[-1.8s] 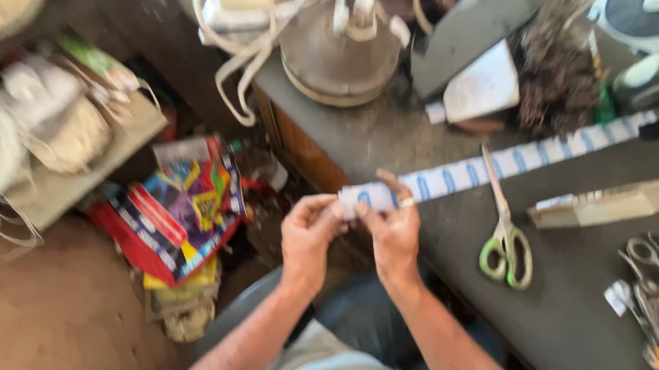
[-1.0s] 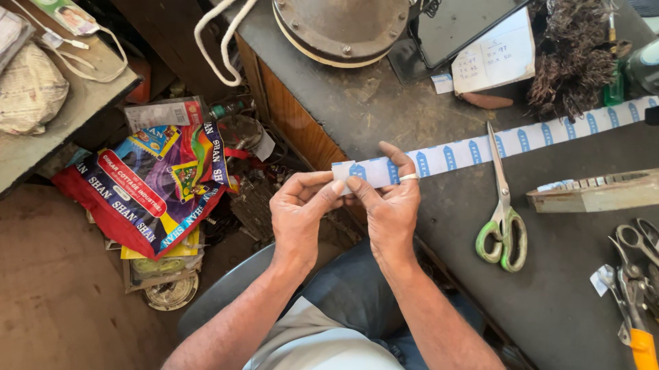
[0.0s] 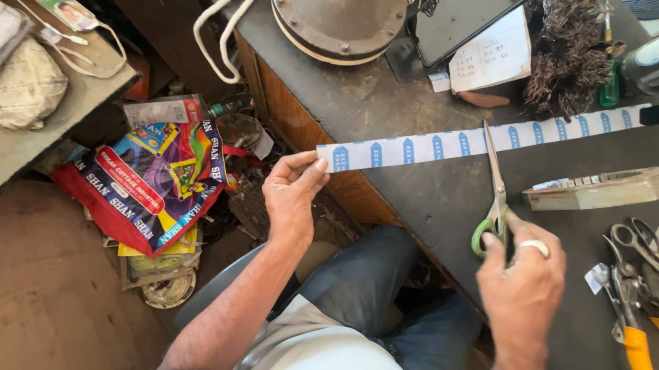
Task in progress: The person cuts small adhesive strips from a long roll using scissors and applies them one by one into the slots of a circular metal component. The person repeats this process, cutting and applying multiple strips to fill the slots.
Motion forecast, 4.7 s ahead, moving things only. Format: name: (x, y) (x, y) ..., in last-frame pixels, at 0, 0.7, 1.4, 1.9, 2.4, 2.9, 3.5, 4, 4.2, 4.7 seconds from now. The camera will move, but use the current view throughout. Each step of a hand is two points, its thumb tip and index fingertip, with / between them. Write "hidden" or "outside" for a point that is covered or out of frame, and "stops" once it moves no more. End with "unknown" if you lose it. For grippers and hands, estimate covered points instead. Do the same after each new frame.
green-handled scissors: (499, 197) (486, 239) (336, 203) (337, 202) (334, 202) (338, 200) (452, 182) (459, 178) stops
small white and blue paper piece: (329, 158) (320, 149) (321, 147) (320, 148) (320, 151) (323, 162) (414, 225) (381, 205) (334, 168) (332, 168)
small white and blue paper piece: hidden hidden hidden hidden hidden hidden (428, 238) (586, 300) (600, 295) hidden
left hand: (320, 161)/(314, 155) (309, 151)/(304, 146) (312, 149)/(308, 144) (311, 151)/(308, 144) (311, 154)/(306, 146) (314, 164)/(310, 156) (408, 232)/(403, 222) (370, 211)/(367, 205) (325, 173)/(331, 163) (325, 174)/(316, 162)
right hand: (486, 237)/(505, 220) (486, 287)/(486, 273) (326, 240)/(328, 241) (323, 236)/(327, 239) (324, 232)/(330, 239) (326, 230)/(332, 235) (451, 267)/(477, 236) (571, 304)/(577, 300) (586, 302)/(597, 302) (388, 236)/(386, 217)

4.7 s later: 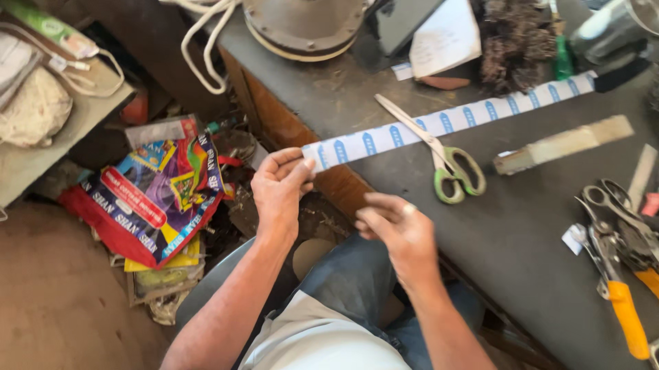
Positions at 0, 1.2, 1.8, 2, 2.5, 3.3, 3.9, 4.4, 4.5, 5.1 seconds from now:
green-handled scissors: (436, 150) (443, 148) (393, 248) (349, 251) (335, 210) (330, 209) (402, 132) (420, 131) stops
long white paper strip with blue print: (453, 120) (461, 130) (459, 135) (461, 134) (461, 135) (456, 134) (447, 132) (447, 132) (447, 132) (445, 116)
small white and blue paper piece: (314, 156) (319, 155) (311, 156) (311, 156) (312, 155) (310, 156) (328, 171) (417, 232) (401, 216) (303, 148)
small white and blue paper piece: hidden hidden hidden hidden hidden hidden (336, 171) (542, 257) (572, 266) hidden
left hand: (308, 162)/(300, 153) (312, 161)/(310, 154) (304, 160)/(301, 155) (305, 160)/(302, 155) (308, 160)/(303, 155) (303, 162)/(299, 157) (324, 178)/(317, 158) (409, 236)/(404, 224) (393, 223)/(388, 212) (301, 153)/(293, 147)
right hand: (369, 213)/(368, 197) (463, 189)/(471, 163) (377, 293)/(386, 273) (344, 286)/(343, 280) (327, 242)/(328, 244) (325, 237)/(334, 247) (395, 175)/(421, 163) (547, 265)/(552, 268) (567, 271)/(575, 277) (429, 245)/(432, 237)

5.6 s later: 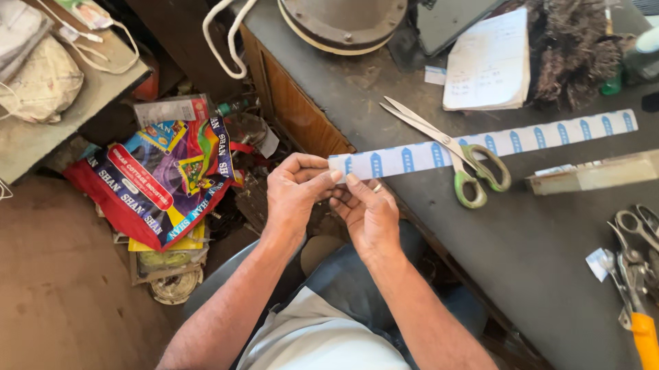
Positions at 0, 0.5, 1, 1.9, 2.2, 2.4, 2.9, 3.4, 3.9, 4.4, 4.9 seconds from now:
green-handled scissors: (452, 147) (452, 147) (452, 147) (373, 266) (346, 224) (340, 211) (342, 209) (350, 206) (442, 161) stops
long white paper strip with blue print: (484, 146) (486, 145) (477, 150) (474, 147) (471, 150) (471, 150) (474, 149) (473, 146) (448, 140) (448, 140) (455, 130)
small white and blue paper piece: (341, 168) (342, 164) (335, 163) (329, 159) (328, 159) (327, 159) (329, 160) (327, 162) (429, 231) (362, 191) (325, 148)
small white and blue paper piece: hidden hidden hidden hidden hidden hidden hidden hidden (448, 242) (580, 277) hidden
left hand: (336, 172)/(326, 164) (330, 171)/(328, 162) (329, 166)/(325, 159) (324, 161)/(318, 156) (324, 162)/(318, 157) (322, 163)/(316, 156) (323, 164)/(317, 159) (321, 166)/(316, 158) (423, 238)/(416, 225) (353, 193)/(346, 185) (322, 155)/(313, 146)
right hand: (354, 176)/(350, 172) (351, 172)/(354, 168) (360, 223)/(355, 212) (363, 308)/(365, 286) (338, 260)/(338, 258) (332, 247)/(334, 248) (331, 246)/(334, 247) (338, 243)/(347, 245) (450, 257)/(460, 232) (567, 287)/(587, 277) (463, 265)/(471, 267)

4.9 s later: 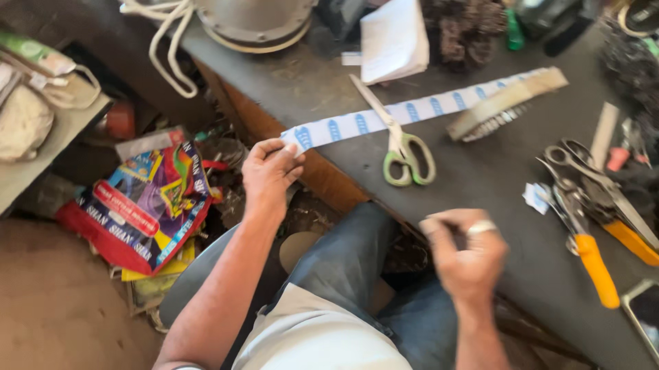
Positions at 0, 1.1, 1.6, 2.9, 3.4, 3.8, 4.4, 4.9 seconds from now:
green-handled scissors: (394, 131) (394, 131) (400, 125) (322, 205) (319, 193) (316, 189) stops
long white paper strip with blue print: (417, 109) (437, 109) (429, 106) (426, 114) stops
left hand: (291, 147)/(283, 142) (294, 151)/(292, 147) (290, 151)/(287, 145) (279, 143)/(280, 143) (283, 144)/(281, 142) (279, 140)/(276, 137) stops
right hand: (431, 223)/(439, 222) (312, 152)/(313, 152) (404, 157)/(412, 138) (312, 235)/(315, 231) (311, 224)/(315, 225) (303, 221)/(310, 222) (299, 222)/(305, 222) (305, 221)/(317, 229)

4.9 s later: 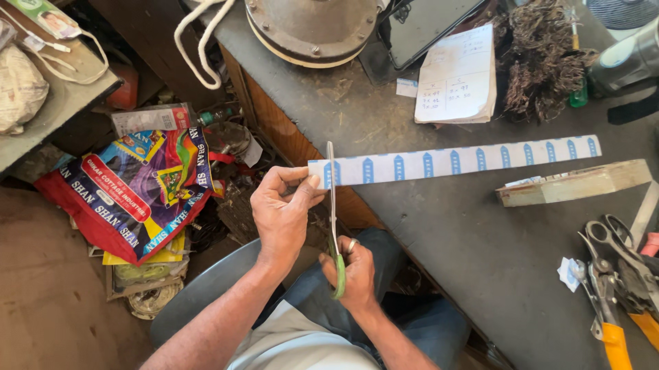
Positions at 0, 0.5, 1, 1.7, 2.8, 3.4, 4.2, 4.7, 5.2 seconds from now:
green-handled scissors: (334, 222) (462, 250) (524, 258) (524, 258) (524, 258) (509, 252) (476, 202) (473, 185) (473, 185)
long white paper strip with blue print: (459, 161) (457, 175) stops
small white and blue paper piece: (320, 174) (341, 198) (486, 349) (460, 175) hidden hidden hidden hidden hidden
small white and blue paper piece: hidden (349, 200) outside (583, 321) (583, 321) (583, 321) (583, 321) (583, 321) (571, 313)
left hand: (313, 177)/(311, 174) (335, 201)/(331, 189) (482, 344)/(479, 335) (452, 172)/(453, 164) (498, 290)/(498, 284) (496, 314)/(516, 297) (436, 233)/(448, 220) (433, 355)/(446, 358) outside
right hand: (322, 255)/(334, 265) (458, 286)/(478, 266) (513, 367)/(518, 361) (573, 339)/(594, 337) outside outside outside (538, 316)/(559, 312) (550, 313)/(557, 317)

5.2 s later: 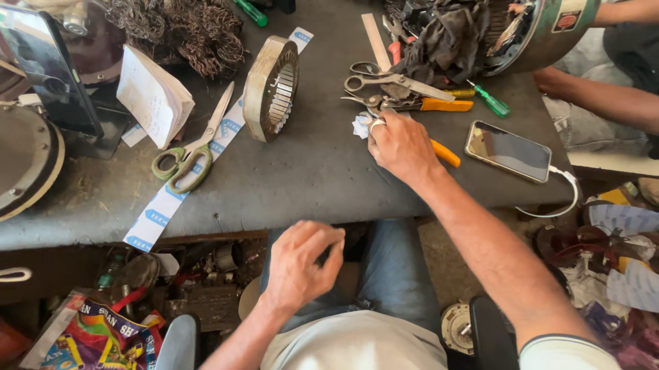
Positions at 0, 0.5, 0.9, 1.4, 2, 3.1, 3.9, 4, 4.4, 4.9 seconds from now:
small white and blue paper piece: (364, 124) (365, 222) (365, 225) (378, 237) (384, 230) (379, 232) (375, 219) (375, 219) (379, 225) (375, 228)
left hand: (339, 245)/(340, 236) (365, 218)/(367, 206) (364, 230)/(365, 218) (367, 242)/(372, 238) (372, 238)/(372, 222) (367, 241)/(364, 234) (365, 226)/(361, 219) (367, 227)/(365, 218) (371, 233)/(367, 213) (370, 234)/(366, 220)
right hand: (374, 135)/(379, 133) (392, 217)/(398, 201) (383, 236)/(379, 232) (382, 246)/(382, 241) (390, 238)/(391, 229) (385, 237)/(403, 203) (379, 231)/(404, 190) (377, 226)/(400, 195) (376, 238)/(373, 225) (386, 235)/(384, 228)

